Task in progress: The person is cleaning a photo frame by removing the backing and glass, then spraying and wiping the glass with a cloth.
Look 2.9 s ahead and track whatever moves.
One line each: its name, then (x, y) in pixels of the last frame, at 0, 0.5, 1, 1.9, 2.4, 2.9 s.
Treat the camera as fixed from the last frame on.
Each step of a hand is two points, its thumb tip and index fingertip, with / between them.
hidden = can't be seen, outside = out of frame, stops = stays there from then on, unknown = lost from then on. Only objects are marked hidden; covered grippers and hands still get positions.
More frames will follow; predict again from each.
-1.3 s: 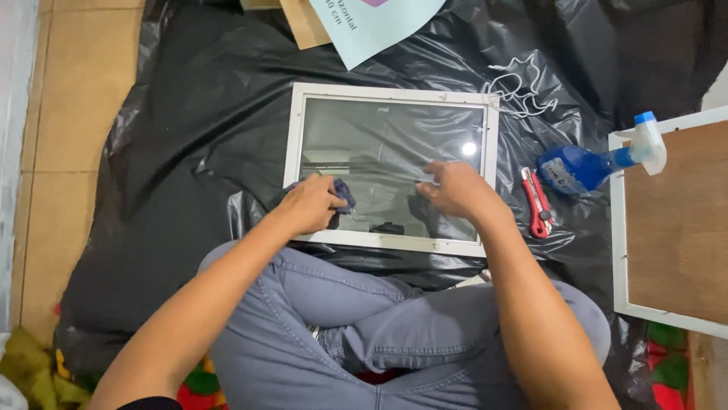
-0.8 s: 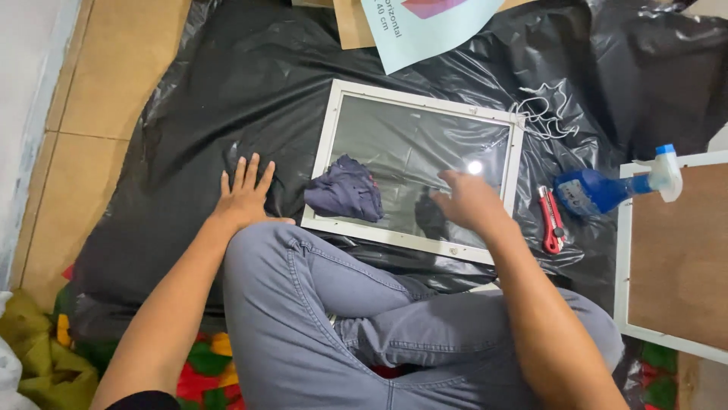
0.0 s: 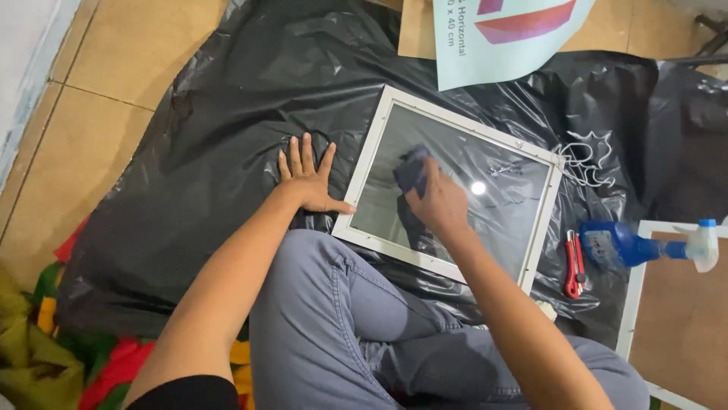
dark blue-purple cloth: (414, 173) (400, 195) (414, 143) (406, 219) (405, 166) (513, 220)
left hand: (347, 208)/(330, 143) (349, 205)/(333, 143) (360, 215)/(337, 144) stops
right hand: (413, 191)/(426, 167) (394, 186)/(421, 156) (409, 152)/(405, 136) (374, 234)/(372, 223) (399, 174)/(397, 161) (512, 217)/(515, 199)

